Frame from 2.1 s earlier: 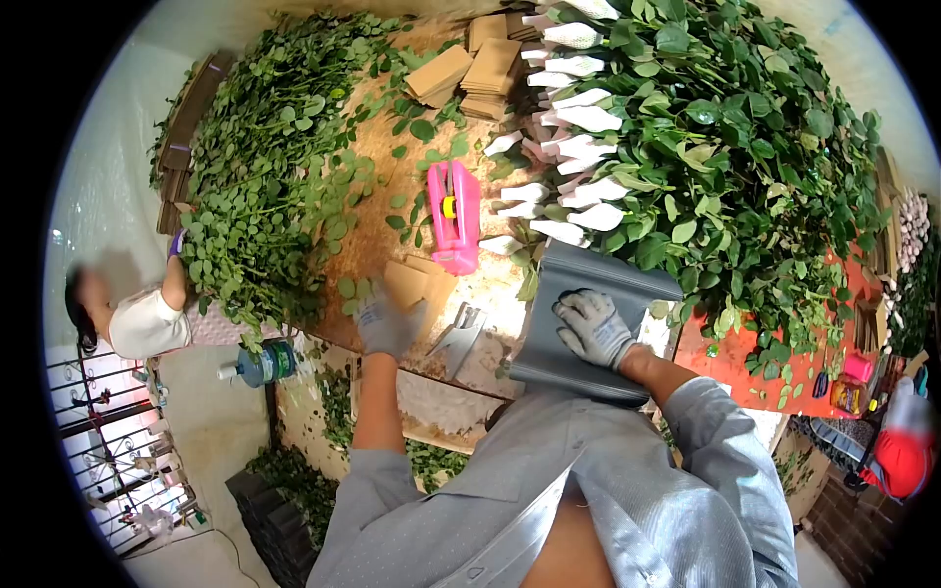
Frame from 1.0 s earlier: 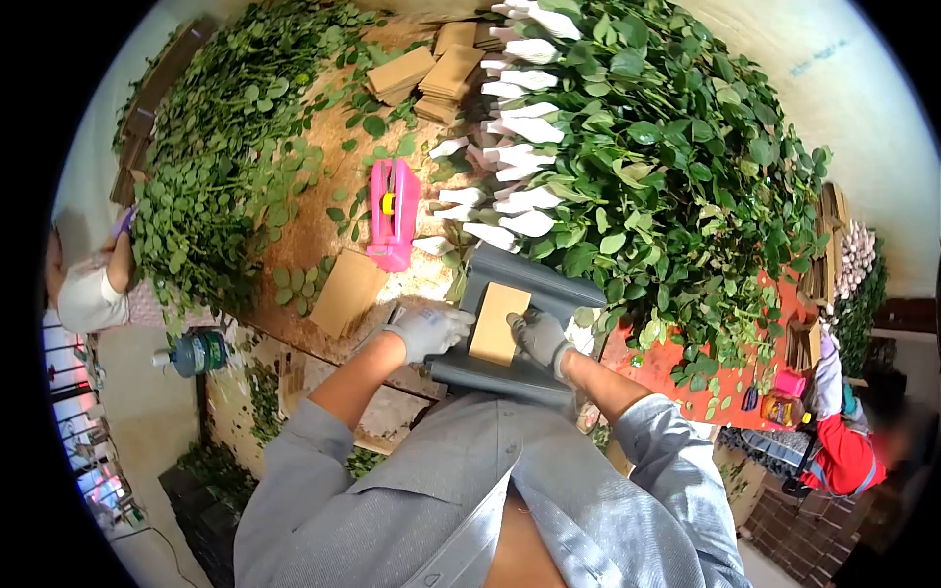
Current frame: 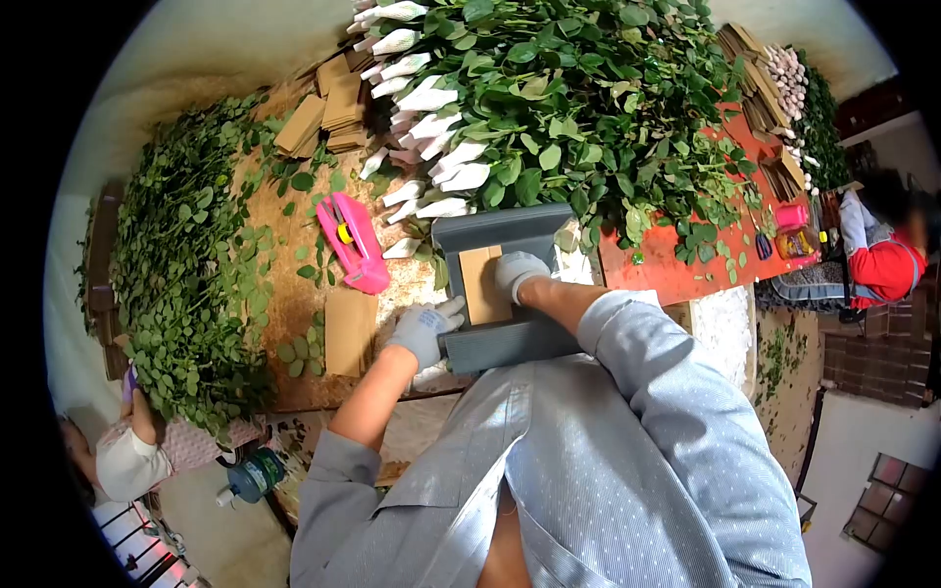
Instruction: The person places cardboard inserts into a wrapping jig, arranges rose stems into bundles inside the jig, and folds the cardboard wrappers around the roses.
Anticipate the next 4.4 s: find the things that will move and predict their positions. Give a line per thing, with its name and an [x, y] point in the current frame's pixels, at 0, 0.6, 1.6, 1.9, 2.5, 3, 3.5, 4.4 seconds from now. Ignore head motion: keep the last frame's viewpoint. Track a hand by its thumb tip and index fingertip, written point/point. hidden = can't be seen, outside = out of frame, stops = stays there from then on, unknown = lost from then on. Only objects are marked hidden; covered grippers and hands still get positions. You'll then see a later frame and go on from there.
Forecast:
dark gray corrugated wrapper: [507, 288] [505, 288] [506, 262] [511, 287] [503, 291] [505, 290] [506, 321] [508, 279]
pale pink rose stem: hidden hidden hidden hidden hidden [559, 157] [538, 212] [513, 291]
left hand: [450, 337]/[460, 317] [468, 315]/[474, 299] [462, 315]/[470, 301] [467, 315]/[476, 296] [466, 315]/[477, 294] [467, 317]/[477, 298] [471, 318]/[477, 299] [466, 315]/[468, 306]
right hand: [498, 277]/[504, 275] [485, 281]/[470, 257] [512, 336]/[498, 311] [498, 230]/[495, 213] [524, 151]/[522, 156] [583, 137]/[578, 130] [613, 194]/[606, 180] [501, 286]/[494, 280]

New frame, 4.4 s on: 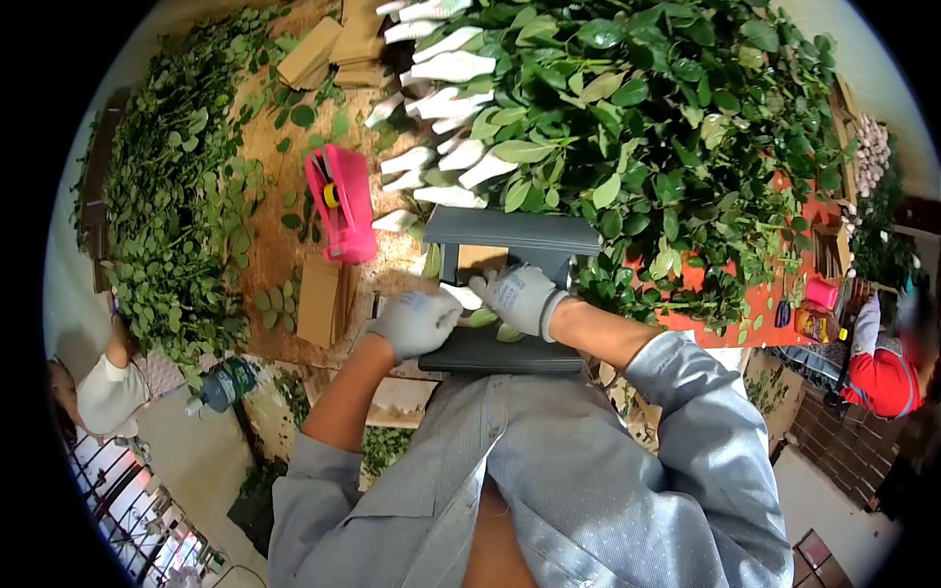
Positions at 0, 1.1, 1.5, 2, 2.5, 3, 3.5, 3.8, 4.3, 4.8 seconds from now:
dark gray corrugated wrapper: [507, 287] [516, 288] [505, 286] [516, 292] [523, 315] [513, 278] stops
pale pink rose stem: [507, 306] [514, 321] [520, 330] stops
pale pink rose stem: hidden hidden hidden [596, 206] [580, 333] [542, 296] [538, 296] [532, 297] [534, 296] [542, 299]
left hand: [449, 321]/[456, 308] [467, 380]/[473, 334] [474, 369]/[483, 335] [474, 370]/[481, 341] [472, 367]/[479, 337] [471, 371]/[478, 336] [470, 371]/[475, 336] [459, 310]/[455, 291] [422, 303]/[413, 278] [484, 390]/[492, 334]
right hand: [496, 297]/[490, 286] [493, 321]/[476, 311] [515, 299]/[504, 286] [596, 209]/[592, 199] [655, 329]/[656, 302] [570, 313]/[565, 297] [496, 301]/[478, 285] [493, 301]/[479, 279] [494, 300]/[478, 281] [492, 302]/[476, 289]

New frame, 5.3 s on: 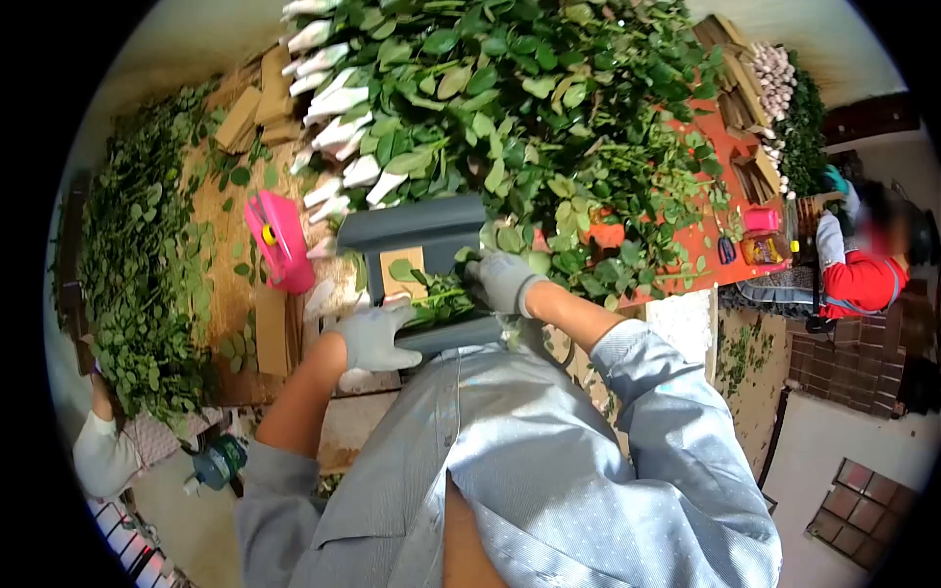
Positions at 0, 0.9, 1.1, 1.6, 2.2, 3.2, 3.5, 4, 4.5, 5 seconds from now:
dark gray corrugated wrapper: [422, 272] [422, 266] [424, 267] [436, 287] [425, 271] stops
pale pink rose stem: hidden [512, 139] [523, 69] [459, 180] [486, 269] [475, 273] [473, 269] [473, 268] [484, 257] [464, 268]
left hand: [415, 360]/[409, 310] [419, 358]/[408, 325] [418, 361]/[409, 323] [418, 361]/[406, 326] [415, 357]/[406, 316] [383, 292]/[370, 289] [330, 301]/[321, 298] [390, 326]/[401, 315] [387, 320]/[403, 302] [391, 317]/[403, 300]
right hand: [478, 289]/[476, 276] [565, 137]/[557, 125] [602, 112]/[595, 86] [536, 179]/[520, 148] [541, 268]/[543, 255] [419, 276]/[403, 265] [417, 279]/[402, 264] [417, 281]/[408, 273] [432, 287]/[412, 273] [494, 223]/[500, 220]

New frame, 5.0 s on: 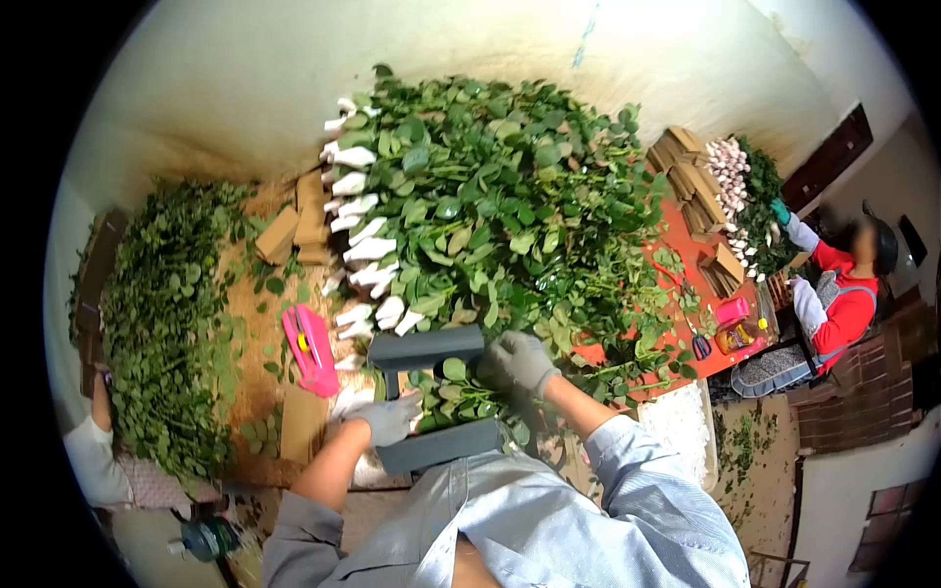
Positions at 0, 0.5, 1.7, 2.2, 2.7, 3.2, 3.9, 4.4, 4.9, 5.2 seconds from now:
pale pink rose stem: hidden [485, 302] [467, 339] [528, 341] [563, 304] [472, 371] [456, 370] stops
left hand: [404, 426]/[415, 413] [407, 424]/[418, 413] [412, 422]/[420, 410] [407, 422]/[418, 411] [406, 424]/[417, 412] [407, 424]/[419, 409] [407, 424]/[419, 413] [397, 389]/[398, 374] [355, 389]/[353, 391] [404, 411]/[411, 404]
right hand: [491, 349]/[496, 346] [483, 298]/[474, 281] [487, 351]/[488, 331] [535, 345]/[529, 336] [585, 320]/[581, 312] [475, 382]/[474, 372] [432, 391]/[423, 377] [425, 383]/[416, 372] [424, 377]/[415, 365] [427, 388]/[418, 378]

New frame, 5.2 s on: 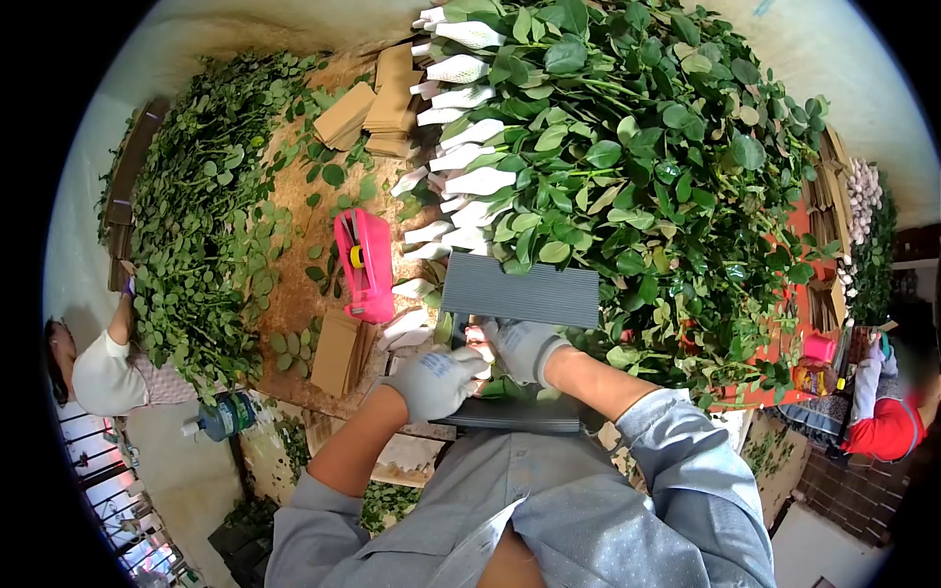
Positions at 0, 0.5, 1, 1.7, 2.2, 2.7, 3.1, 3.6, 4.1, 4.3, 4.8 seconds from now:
pale pink rose stem: [537, 334] [535, 335] [543, 351] [546, 351] [546, 351] [546, 351] [546, 351] [546, 351] [546, 351] [546, 351] hidden
pale pink rose stem: hidden hidden hidden [701, 140] [743, 78] [714, 111] [681, 134] [721, 67] hidden [668, 212] [574, 331]
left hand: [472, 382]/[481, 370] [472, 395]/[482, 381] [473, 385]/[486, 354] stops
right hand: [505, 349]/[496, 331] [498, 349]/[483, 323] [498, 366]/[492, 338] [722, 176]/[724, 163] [792, 92]/[791, 82] [761, 103]/[758, 104] [699, 147]/[696, 130] [751, 97]/[741, 61] unknown

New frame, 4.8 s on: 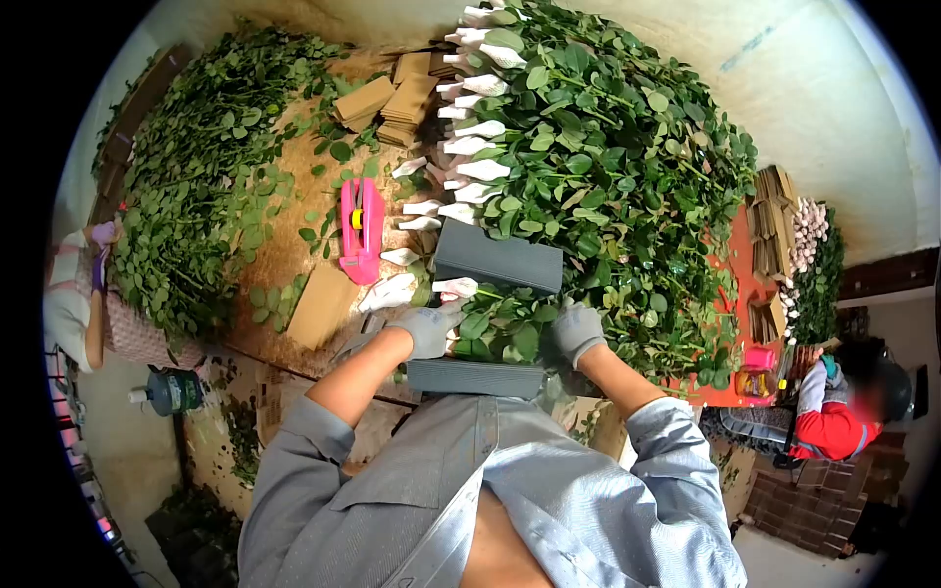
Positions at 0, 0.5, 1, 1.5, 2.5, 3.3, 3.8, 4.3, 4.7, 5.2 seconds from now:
pale pink rose stem: [537, 309] [534, 315] [531, 316] [535, 310] [530, 316] [528, 319] [525, 319] [527, 315] [520, 324] [520, 324]
left hand: [443, 340]/[462, 316] [441, 341]/[456, 322] [442, 291]/[439, 278] [398, 278]/[394, 282] [452, 302]/[446, 294] [458, 309]/[452, 295] [453, 306]/[442, 289] [459, 329]/[461, 309] [449, 327]/[465, 301] [454, 337]/[470, 305]
right hand: [558, 320]/[565, 314] [482, 302]/[481, 288] [477, 298]/[480, 288] [479, 297]/[472, 279] [471, 301]/[469, 278] [468, 307]/[462, 284] [476, 312]/[467, 289] [470, 309]/[467, 285] [548, 329]/[552, 317] [551, 333]/[550, 322]

